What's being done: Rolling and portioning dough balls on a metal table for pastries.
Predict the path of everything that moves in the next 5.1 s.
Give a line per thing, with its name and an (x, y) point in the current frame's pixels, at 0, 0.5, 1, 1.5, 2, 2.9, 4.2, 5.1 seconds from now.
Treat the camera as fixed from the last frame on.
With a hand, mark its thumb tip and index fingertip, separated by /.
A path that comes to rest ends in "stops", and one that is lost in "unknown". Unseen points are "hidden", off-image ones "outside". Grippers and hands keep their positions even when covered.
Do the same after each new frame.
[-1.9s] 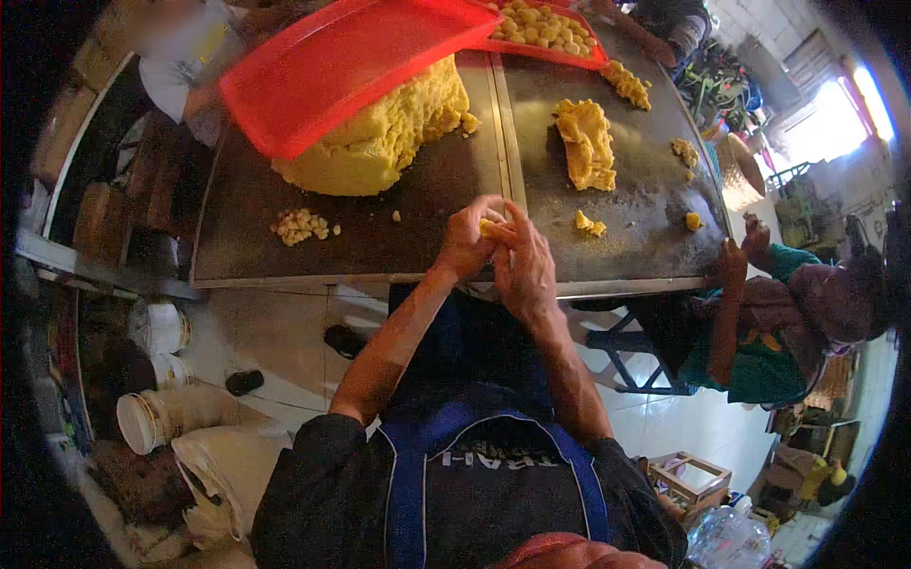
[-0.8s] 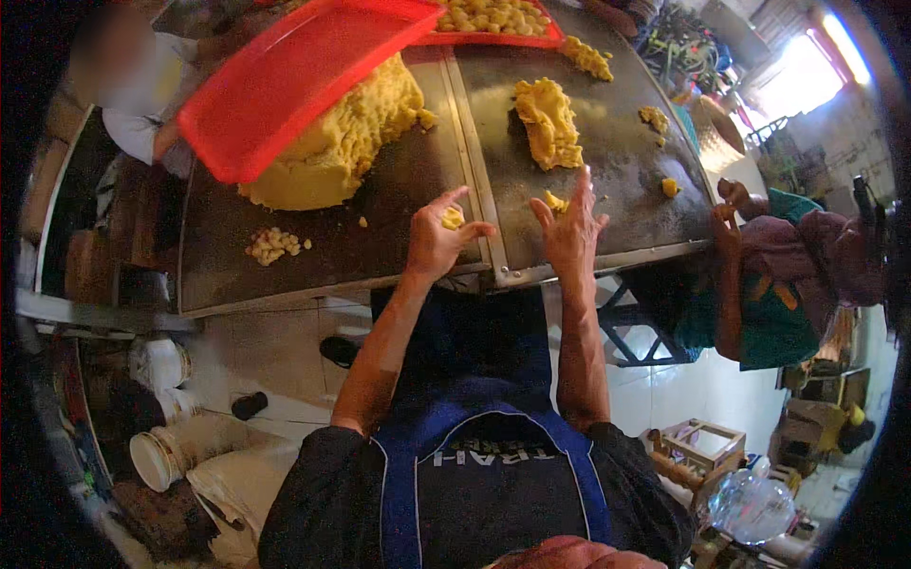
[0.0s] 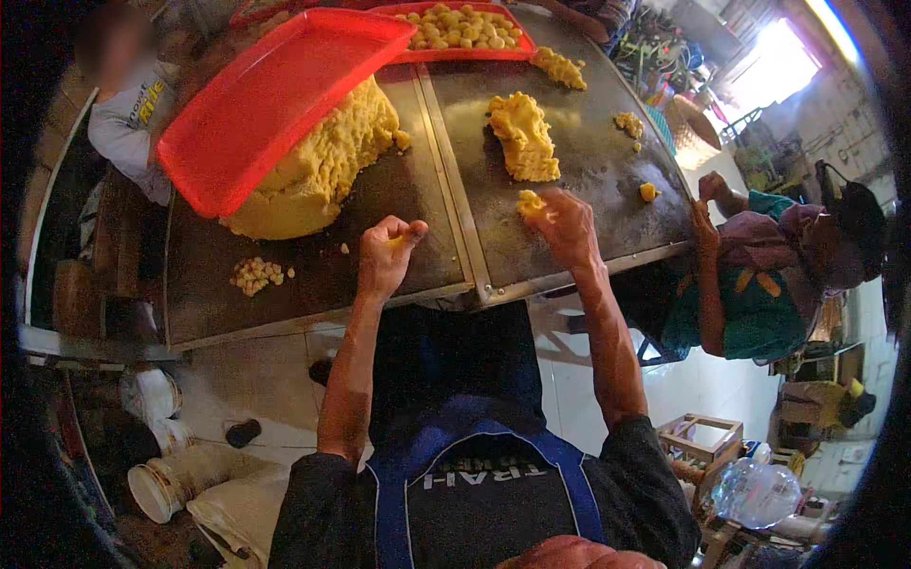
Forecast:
small yellow dough ball: (397, 242) (396, 241) (386, 244) hidden hidden (380, 240) (449, 250) (451, 154)
left hand: (424, 227)/(409, 244) (426, 227)/(413, 239) (413, 225)/(401, 252) (394, 215)/(393, 251) (395, 217)/(390, 249) (406, 222)/(404, 240) (450, 224)/(414, 185) (465, 152)/(446, 129)
right hand: (536, 216)/(537, 208) (543, 223)/(543, 207) (469, 279)/(459, 263) (446, 290)/(431, 273) (571, 210)/(572, 197) (548, 225)/(553, 208) (561, 218)/(563, 207) (556, 225)/(559, 206)

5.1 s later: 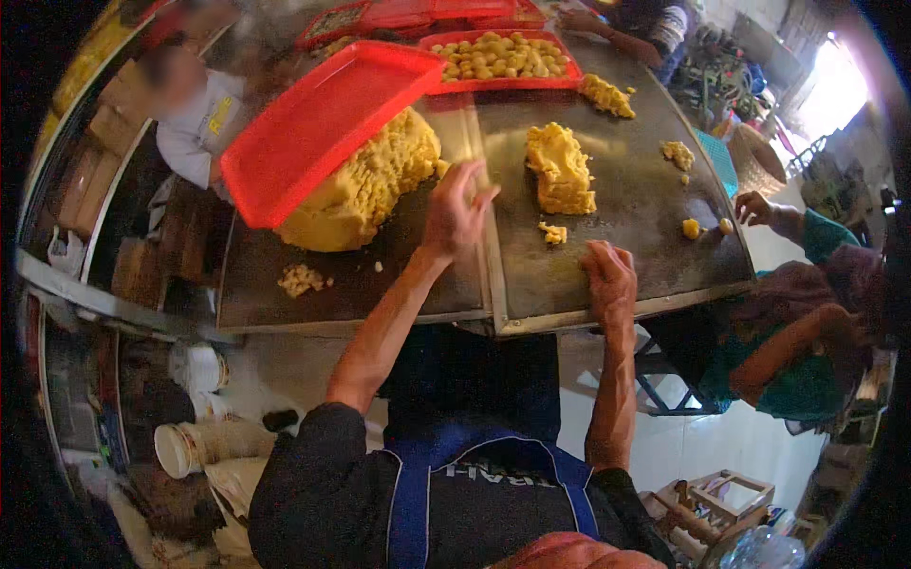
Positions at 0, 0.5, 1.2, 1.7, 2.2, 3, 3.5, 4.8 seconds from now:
small yellow dough ball: hidden hidden hidden (605, 251) (530, 265) (463, 273) (469, 265) (464, 264)
small pale dough piece: (379, 266) (379, 266) hidden hidden (460, 280) hidden hidden hidden
left hand: (495, 184)/(479, 160) (386, 267)/(380, 257) (480, 222)/(472, 205) (493, 244)/(492, 229) (453, 267)/(454, 262) (472, 276)/(476, 263) (500, 277)/(482, 266) (483, 266)/(479, 253)
right hand: (590, 260)/(594, 241) (603, 261)/(604, 241) (601, 263)/(607, 243) (599, 257)/(613, 239) (532, 276)/(546, 252) (464, 292)/(467, 274) (513, 264)/(511, 240) (467, 265)/(478, 232)

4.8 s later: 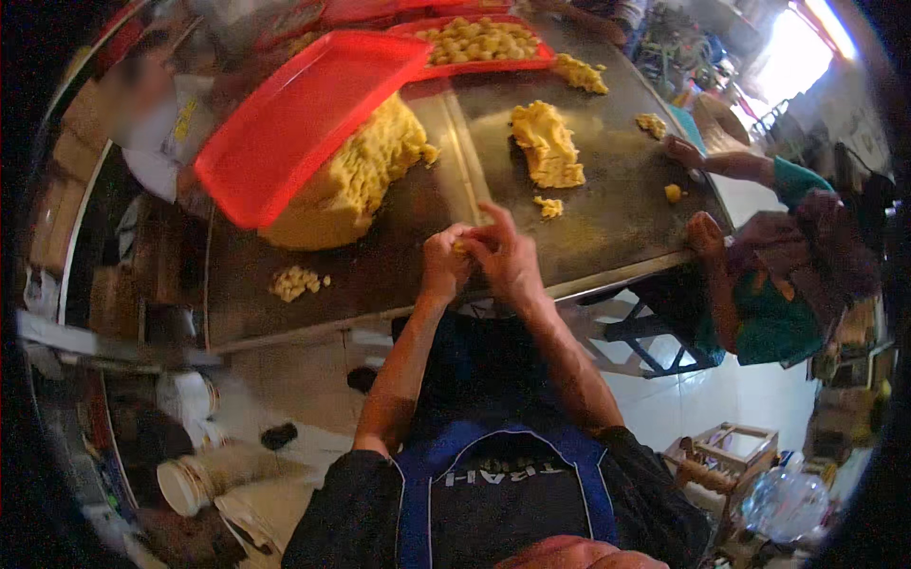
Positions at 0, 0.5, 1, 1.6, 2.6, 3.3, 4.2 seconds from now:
small yellow dough ball: (461, 246) hidden hidden (454, 244) (426, 244) hidden hidden
ragged yellow dough scrap: (548, 208) (548, 208) (548, 208) (548, 208) (547, 216) hidden (550, 228)
left hand: (479, 247)/(472, 235) (470, 240)/(465, 233) (466, 236)/(460, 235) (476, 235)/(471, 236) (457, 236)/(447, 246) (432, 227)/(440, 251) (409, 229)/(417, 263)
right hand: (468, 246)/(475, 212) (464, 250)/(458, 211) (457, 256)/(459, 212) (474, 251)/(478, 204) (553, 213)/(551, 190) (523, 216)/(519, 210) (552, 229)/(554, 209)

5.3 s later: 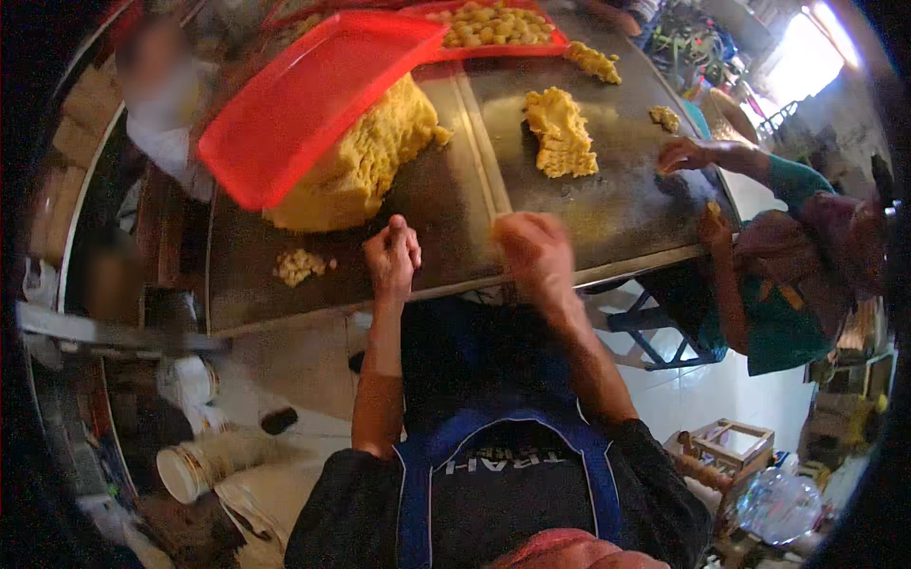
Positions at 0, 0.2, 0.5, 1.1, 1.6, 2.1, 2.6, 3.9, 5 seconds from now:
small yellow dough ball: hidden (421, 234) (433, 232) (456, 229) (474, 227) (466, 234) (512, 158) hidden hidden
ragged yellow dough scrap: (500, 228) (583, 207) (571, 207) (562, 213) stops
left hand: (390, 219)/(406, 251) (426, 210)/(433, 234) (458, 218)/(451, 228) (457, 217)/(460, 223) (474, 214)/(470, 211) (465, 188)/(433, 157) (529, 156)/(507, 124) (289, 297)/(266, 290) (434, 221)/(430, 217)
right hand: (502, 245)/(497, 227) (589, 216)/(588, 203) (575, 219)/(565, 209) (582, 221)/(583, 197) (589, 216)/(592, 199) (596, 218)/(603, 206) (595, 219)/(600, 211) (605, 212)/(609, 194) (604, 216)/(609, 200)

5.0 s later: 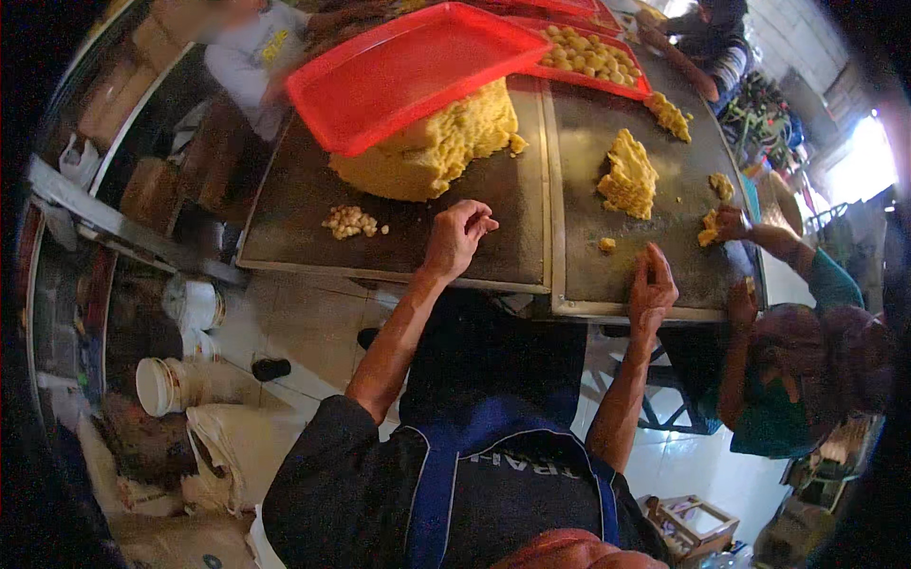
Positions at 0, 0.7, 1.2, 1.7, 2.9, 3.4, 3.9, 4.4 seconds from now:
small yellow dough ball: hidden hidden (643, 257) (648, 261) hidden hidden hidden (665, 277)
left hand: (488, 219)/(485, 214) (480, 203)/(482, 199) (523, 260)/(515, 248) (547, 200)/(544, 186) (545, 216)/(540, 200) (538, 215)/(534, 200) (533, 212)/(529, 197) (512, 194)/(504, 188)
right hand: (643, 259)/(651, 246) (640, 257)/(650, 246) (639, 256)/(651, 244) (643, 256)/(655, 242) (614, 252)/(619, 245) (593, 270)/(594, 268) (610, 267)/(612, 261) (650, 274)/(668, 262)

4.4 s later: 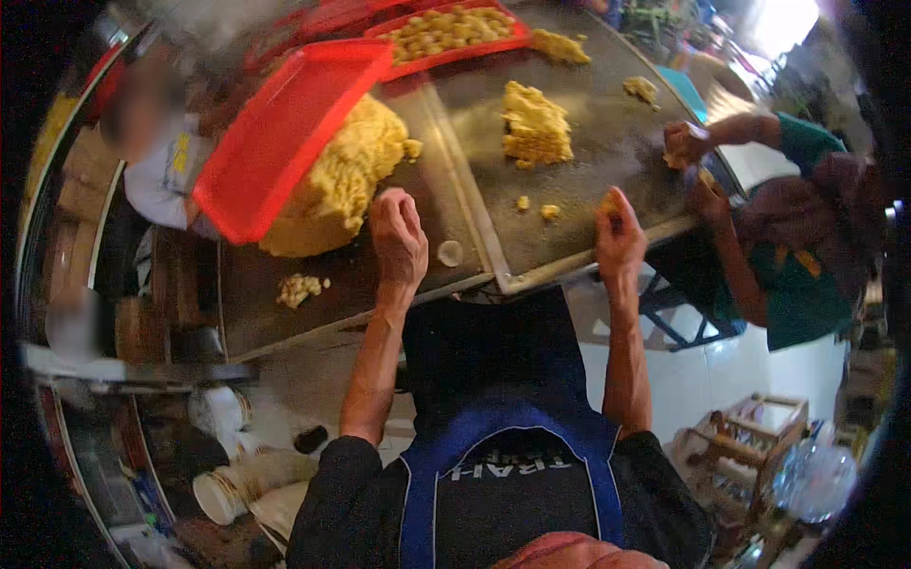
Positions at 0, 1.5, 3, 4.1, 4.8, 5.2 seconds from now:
small yellow dough ball: (611, 208) hidden hidden (436, 236) (425, 235) (421, 245)
ragged yellow dough scrap: (549, 212) (549, 212) (549, 212) hidden (543, 183) (540, 164)
left hand: (418, 202)/(410, 199) (473, 232)/(470, 235) (487, 247)/(474, 237) (467, 236)/(454, 224) (441, 221)/(443, 234) (433, 231)/(436, 233)
right hand: (594, 212)/(608, 191) (470, 260)/(462, 221) (473, 254)/(461, 213) (527, 199)/(518, 183) (542, 197)/(547, 179) (549, 167)/(544, 156)

